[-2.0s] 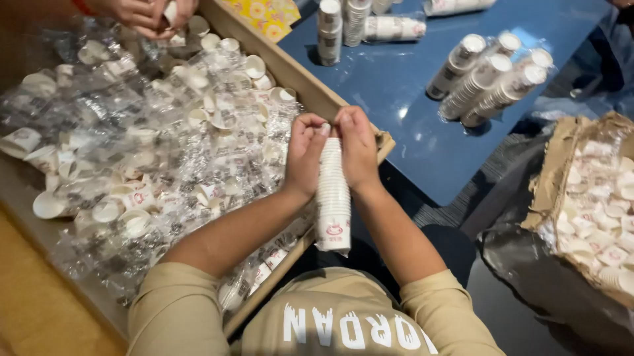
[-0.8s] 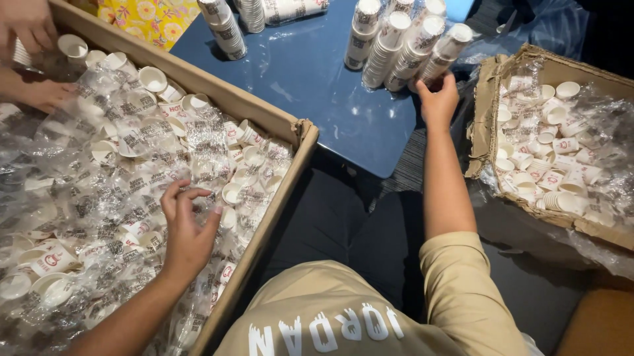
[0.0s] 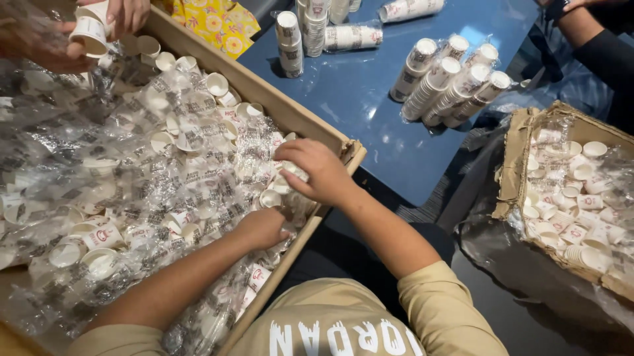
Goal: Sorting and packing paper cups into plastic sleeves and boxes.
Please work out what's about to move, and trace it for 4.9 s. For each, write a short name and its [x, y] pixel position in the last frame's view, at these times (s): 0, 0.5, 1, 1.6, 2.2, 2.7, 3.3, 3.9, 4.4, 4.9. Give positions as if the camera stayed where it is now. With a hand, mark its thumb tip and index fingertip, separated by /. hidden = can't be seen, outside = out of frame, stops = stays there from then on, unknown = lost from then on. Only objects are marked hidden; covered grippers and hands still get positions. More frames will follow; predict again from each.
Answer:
bare stack of white paper cups: hidden hidden [274, 172] [285, 162] [287, 155] [282, 162] [284, 160] [273, 174] [264, 176] [270, 171]
crumpled printed plastic wrapper: hidden hidden hidden hidden [219, 151] [238, 190] hidden hidden hidden hidden
left hand: [287, 238]/[276, 229] [280, 231]/[274, 208] [272, 192]/[271, 182] [251, 229]/[246, 213] [211, 159]/[205, 151] [238, 210]/[228, 182] [270, 227]/[284, 212] [245, 176]/[233, 141] [241, 176]/[228, 141] [229, 249]/[253, 224]
right hand: [283, 173]/[277, 158] [287, 194]/[280, 176] [270, 182]/[264, 157] [285, 175]/[282, 143] [280, 173]/[286, 138] [279, 180]/[281, 146] [279, 178]/[280, 143] [277, 188]/[265, 154] [271, 198]/[254, 155] [276, 191]/[261, 153]

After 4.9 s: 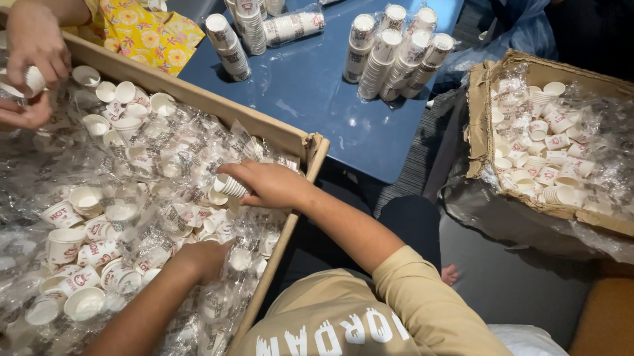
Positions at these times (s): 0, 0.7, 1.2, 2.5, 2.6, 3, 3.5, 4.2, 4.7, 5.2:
bare stack of white paper cups: [233, 185] [232, 190] [231, 202] [246, 144] [247, 146] [245, 145] [245, 148] [241, 177] [268, 138] [262, 141]
left hand: [211, 269]/[232, 239] [205, 193]/[182, 165] [224, 202]/[198, 171] [221, 192]/[227, 182] [214, 205]/[215, 192] [251, 192]/[240, 186] [244, 190]/[242, 179] [218, 183]/[224, 169] [273, 242]/[281, 211] [231, 193]/[226, 179]
right hand: [242, 204]/[219, 169] [245, 213]/[218, 154] [241, 227]/[205, 171] [239, 163]/[251, 124] [241, 165]/[250, 129] [245, 159]/[254, 130] [244, 164]/[248, 127] [238, 205]/[237, 150] [257, 154]/[279, 119] [251, 158]/[273, 120]

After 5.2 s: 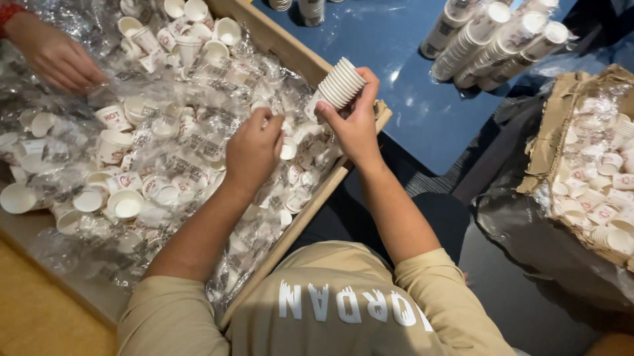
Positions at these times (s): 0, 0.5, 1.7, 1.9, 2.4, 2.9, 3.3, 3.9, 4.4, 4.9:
bare stack of white paper cups: [336, 89] [335, 87] [310, 96] [321, 95] [306, 95] [337, 79] [343, 80] [315, 92] [330, 82] [328, 82]
left hand: [282, 135]/[281, 119] [281, 122]/[267, 125] [272, 110]/[276, 96] [286, 114]/[303, 113] [273, 106]/[289, 110] [312, 103]/[303, 86] [301, 68]/[296, 69] [319, 94]/[311, 78] [277, 76]/[264, 41] [251, 78]/[252, 72]
right hand: [319, 104]/[354, 70] [316, 102]/[351, 66] [302, 118]/[324, 77] [301, 116]/[335, 81] [293, 129]/[324, 92] [325, 94]/[356, 75] [327, 101]/[374, 52] [307, 123]/[323, 69] [314, 106]/[360, 55] [312, 109]/[356, 56]

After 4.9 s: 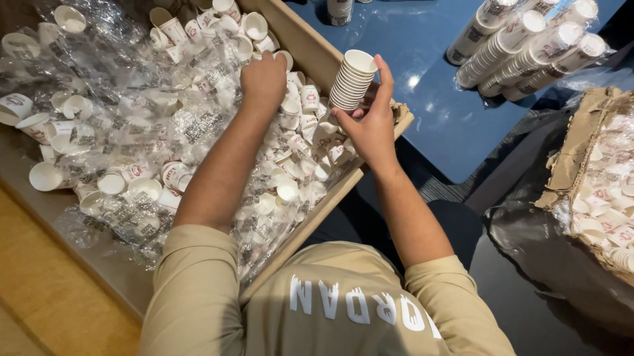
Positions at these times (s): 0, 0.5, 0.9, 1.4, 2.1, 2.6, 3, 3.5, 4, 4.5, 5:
bare stack of white paper cups: [352, 83] [351, 83] [356, 83] [353, 92] [328, 106] [332, 103] [338, 99] [337, 100] [347, 93] [316, 124] [317, 117]
white paper cup: hidden [293, 81] [317, 114] hidden hidden hidden hidden hidden hidden hidden hidden
left hand: [275, 76]/[276, 71] [296, 102]/[298, 97] [324, 133]/[323, 98] [333, 146]/[335, 82] [295, 75]/[298, 77] [301, 80]/[303, 70] [308, 180]/[311, 177] [315, 174]/[321, 170] [311, 161]/[309, 149] [272, 92]/[273, 87] [277, 89]/[269, 75]
right hand: [334, 108]/[381, 58] [335, 109]/[382, 58] [338, 108]/[386, 59] [334, 110]/[377, 66] [318, 134]/[340, 72] [320, 133]/[343, 73] [323, 126]/[352, 68] [322, 127]/[350, 69] [327, 120]/[363, 64] [316, 155]/[315, 88] [315, 151]/[320, 89]

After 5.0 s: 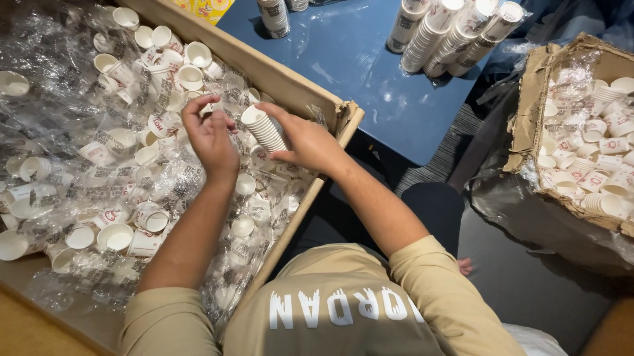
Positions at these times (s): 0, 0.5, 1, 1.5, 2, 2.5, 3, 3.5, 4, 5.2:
bare stack of white paper cups: [265, 130] [269, 123] [261, 140] [277, 110] [285, 97] [289, 100] [287, 94] [305, 82] [306, 83] [287, 88]
white paper cup: hidden hidden hidden hidden [254, 137] [282, 155] hidden hidden hidden hidden
left hand: [219, 110]/[208, 98] [290, 152]/[288, 141] [217, 116]/[208, 93] [234, 117]/[228, 103] [258, 149]/[257, 150] [262, 136]/[276, 139] [275, 138]/[272, 120] [261, 108]/[282, 107] [288, 129]/[281, 121] [268, 133]/[266, 121]
right hand: [271, 162]/[258, 102] [269, 155]/[268, 90] [273, 168]/[254, 107] [273, 143]/[281, 79] [276, 126]/[304, 61] [278, 119]/[312, 58] [279, 127]/[314, 55] [288, 108]/[346, 49] [289, 110]/[353, 52] [277, 126]/[321, 53]

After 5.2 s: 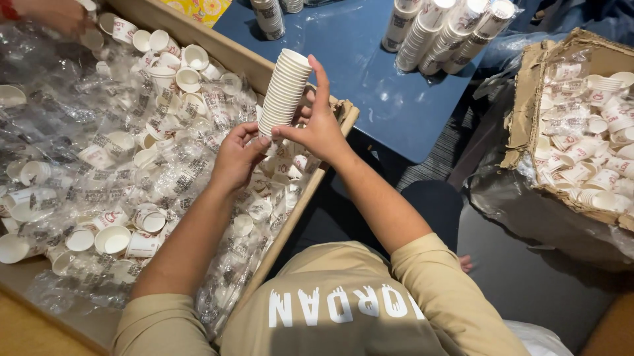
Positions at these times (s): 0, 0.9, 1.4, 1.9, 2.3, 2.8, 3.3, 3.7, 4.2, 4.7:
bare stack of white paper cups: [283, 94] [297, 93] [299, 93] [333, 83] [546, 158] [535, 197] [529, 190] [544, 205] [573, 216] [559, 219]
clear plastic sleeve: hidden hidden hidden [282, 153] [401, 178] [429, 198] [428, 194] [450, 215] [423, 217] [420, 210]
left hand: [265, 138]/[263, 127] [190, 129]/[171, 116] [244, 166]/[250, 146] [269, 126]/[265, 125] [401, 137]/[392, 123] [450, 170]/[444, 154] [447, 158]/[447, 143] [438, 218]/[465, 164] [446, 223]/[463, 191] [451, 197]/[457, 195]
right hand: [273, 132]/[315, 60] [278, 122]/[342, 58] [279, 122]/[346, 60] [312, 117]/[399, 48] [449, 184]/[584, 148] [482, 207]/[632, 227] [473, 199]/[612, 224] [495, 211]/outside [524, 220]/outside [504, 219]/outside

